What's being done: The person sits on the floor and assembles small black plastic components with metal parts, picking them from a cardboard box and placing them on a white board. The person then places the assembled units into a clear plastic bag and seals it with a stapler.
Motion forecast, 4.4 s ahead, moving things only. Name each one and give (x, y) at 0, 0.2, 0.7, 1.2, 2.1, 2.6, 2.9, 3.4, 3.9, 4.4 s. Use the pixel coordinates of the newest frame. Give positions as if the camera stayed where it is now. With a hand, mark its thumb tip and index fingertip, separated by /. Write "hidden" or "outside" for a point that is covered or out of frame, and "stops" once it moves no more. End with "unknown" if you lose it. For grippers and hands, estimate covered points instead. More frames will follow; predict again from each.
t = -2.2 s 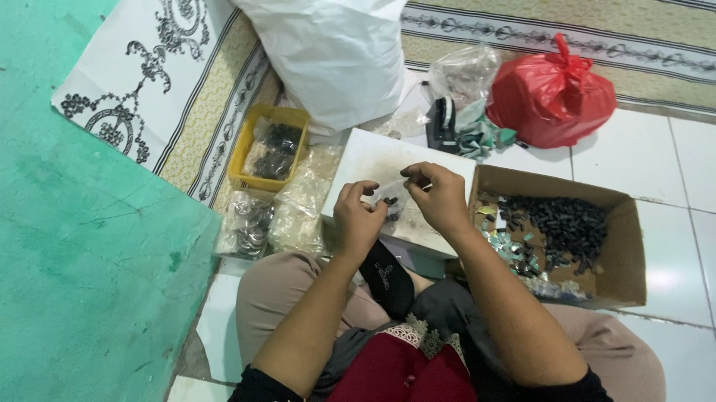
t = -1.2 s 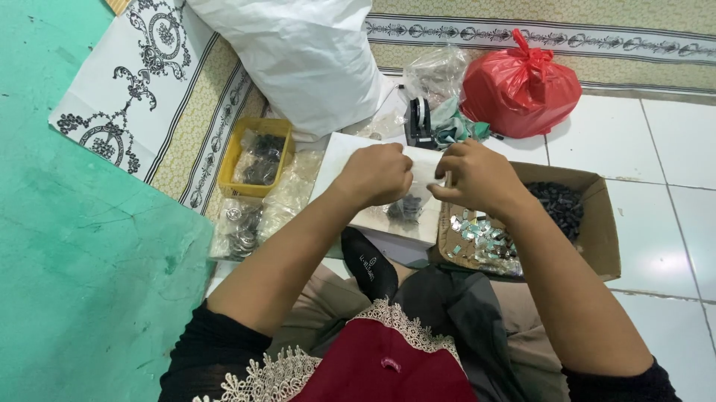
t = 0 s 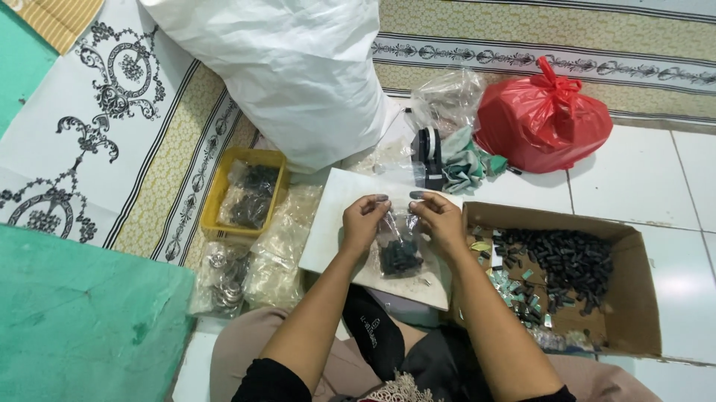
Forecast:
clear plastic bag of black parts: (399, 246) (399, 242) (400, 244) (401, 245) (401, 250) (401, 250) (403, 248) (414, 256) stops
left hand: (391, 204)/(387, 197) (382, 201)/(383, 188) (389, 207)/(389, 202) (378, 222)/(389, 216) (400, 245)/(402, 222) (400, 246)/(404, 226) (401, 247)/(406, 223) (407, 252)/(412, 230) stops
right hand: (409, 205)/(417, 195) (411, 201)/(414, 191) (404, 214)/(415, 196) (419, 230)/(411, 219) (403, 245)/(404, 225) (404, 244)/(403, 230) (402, 243)/(404, 229) (442, 172)/(447, 155) (433, 171)/(448, 156) (437, 177)/(452, 169)

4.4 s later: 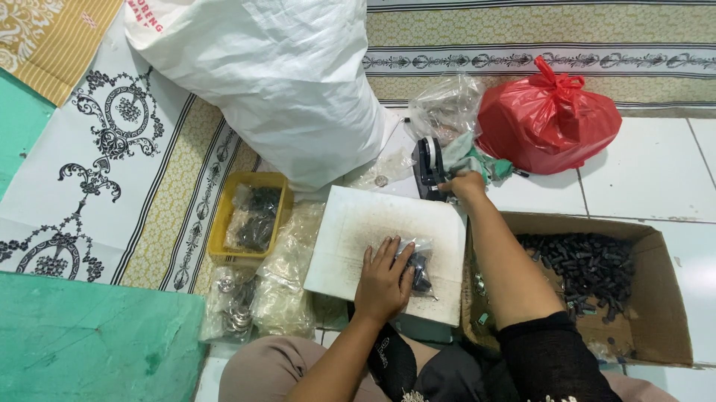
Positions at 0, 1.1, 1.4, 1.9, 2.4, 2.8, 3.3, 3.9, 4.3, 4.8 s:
clear plastic bag of black parts: (417, 268) (417, 270) (416, 267) (412, 265) (409, 264) (412, 265) (415, 257) (435, 234) (403, 259) (388, 253)
strip of clear tape: hidden (438, 188) (462, 181) (411, 245) (408, 247) hidden hidden hidden hidden hidden
left hand: (412, 269)/(414, 244) (413, 269)/(411, 244) (415, 269)/(407, 250) (417, 269)/(404, 257) (414, 269)/(404, 260) (414, 270)/(405, 261) (402, 267)/(398, 249) (365, 251)/(372, 236) (393, 256)/(372, 231) (371, 237)/(365, 232)
right hand: (442, 186)/(457, 177) (452, 191)/(461, 187) (462, 185)/(466, 171) (407, 252)/(422, 224) (414, 257)/(414, 225) (416, 252)/(416, 211) (407, 268)/(433, 249) (426, 247)/(436, 235) (411, 253)/(419, 242) (396, 251)/(409, 235)

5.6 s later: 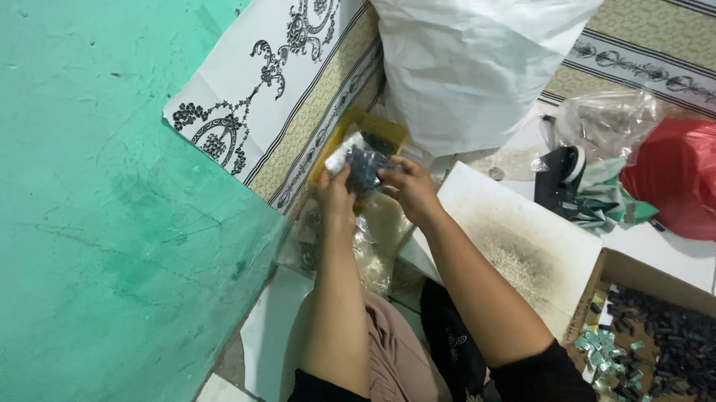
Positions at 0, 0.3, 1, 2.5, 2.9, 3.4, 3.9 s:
small black plastic component: hidden hidden hidden hidden (686, 364) (636, 369) (581, 359)
left hand: (349, 162)/(337, 162) (343, 173)/(314, 170) (567, 310)/(585, 303) (686, 373)/(686, 362) (684, 364)/(681, 357) (623, 370)/(622, 358) (570, 362)/(565, 346)
right hand: (376, 170)/(387, 157) (402, 181)/(410, 164) outside outside/(709, 383) (696, 370)/(693, 365) (658, 382)/(651, 374) (604, 372)/(604, 368)

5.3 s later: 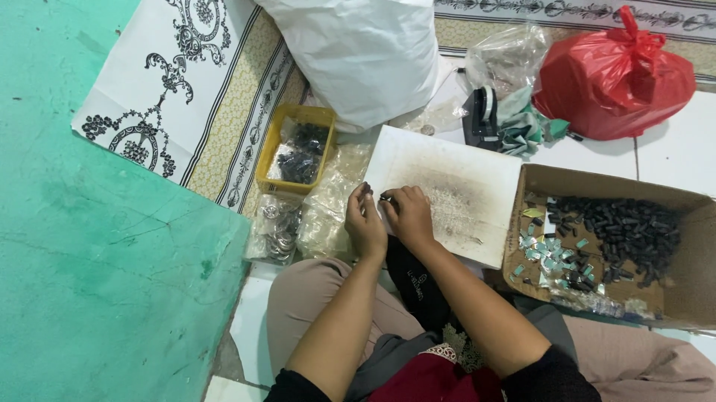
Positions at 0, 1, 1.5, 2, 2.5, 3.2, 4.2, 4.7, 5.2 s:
small black plastic component: hidden hidden hidden hidden (598, 239) (508, 261) (454, 243) (421, 214) (387, 183)
left hand: (366, 196)/(364, 185) (464, 238)/(469, 226) (600, 263)/(607, 257) (609, 269)/(616, 258) (605, 253)/(621, 234) (519, 267)/(520, 262) (458, 254)/(453, 246) (423, 222)/(416, 213) (380, 189)/(375, 170)
right hand: (384, 202)/(385, 196) (574, 232)/(577, 208) (645, 265)/(649, 263) (631, 264)/(629, 267) (611, 246)/(608, 234) (518, 266)/(517, 259) (465, 244)/(464, 241) (425, 217)/(428, 210) (389, 185)/(391, 178)

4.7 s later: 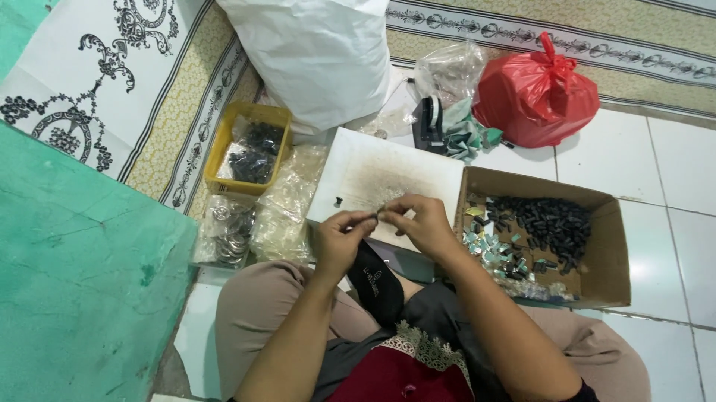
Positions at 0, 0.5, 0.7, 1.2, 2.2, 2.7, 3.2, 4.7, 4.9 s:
small black plastic component: (376, 214) (344, 186) (345, 189) (338, 195) (333, 192) stops
small black plastic component: hidden hidden hidden hidden hidden hidden (535, 233) (511, 250) (506, 255)
left hand: (378, 221)/(371, 213) (336, 190)/(331, 172) (324, 188)/(317, 170) (317, 185)/(314, 173) (449, 223)/(451, 212) (506, 231)/(508, 228) (502, 222)/(497, 219) (512, 257)/(509, 249) (505, 257)/(502, 249)
right hand: (379, 216)/(382, 209) (345, 187)/(347, 180) (346, 187)/(346, 181) (342, 192)/(342, 188) (549, 263)/(548, 258) (534, 249)/(532, 233) (541, 242)/(537, 227) (525, 250)/(523, 251) (519, 254)/(519, 257)

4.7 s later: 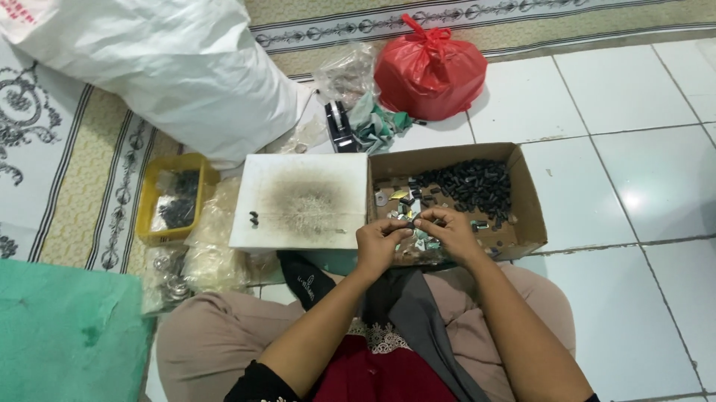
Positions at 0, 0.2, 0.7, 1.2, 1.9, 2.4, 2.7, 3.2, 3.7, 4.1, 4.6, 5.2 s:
small black plastic component: (411, 224) (400, 230) (383, 239) (378, 245) (328, 208) (264, 198) (258, 197) (251, 207) stops
left hand: (410, 230)/(407, 223) (397, 233)/(395, 225) (381, 246)/(376, 238) (375, 248)/(371, 242) (321, 214)/(319, 207) (254, 203)/(253, 195) (215, 192)/(215, 186) (223, 191)/(229, 185) (212, 200)/(203, 189) (337, 201)/(333, 181) (456, 189)/(461, 172) (451, 202)/(456, 183)
right hand: (414, 221)/(417, 223) (402, 227)/(405, 229) (385, 234)/(386, 236) (376, 239)/(380, 240) (322, 208)/(327, 205) (254, 203)/(259, 196) (249, 198)/(254, 193) (246, 204)/(247, 199) (335, 200)/(328, 191) (484, 210)/(490, 206) (476, 176)/(470, 169) (469, 184)/(471, 177)

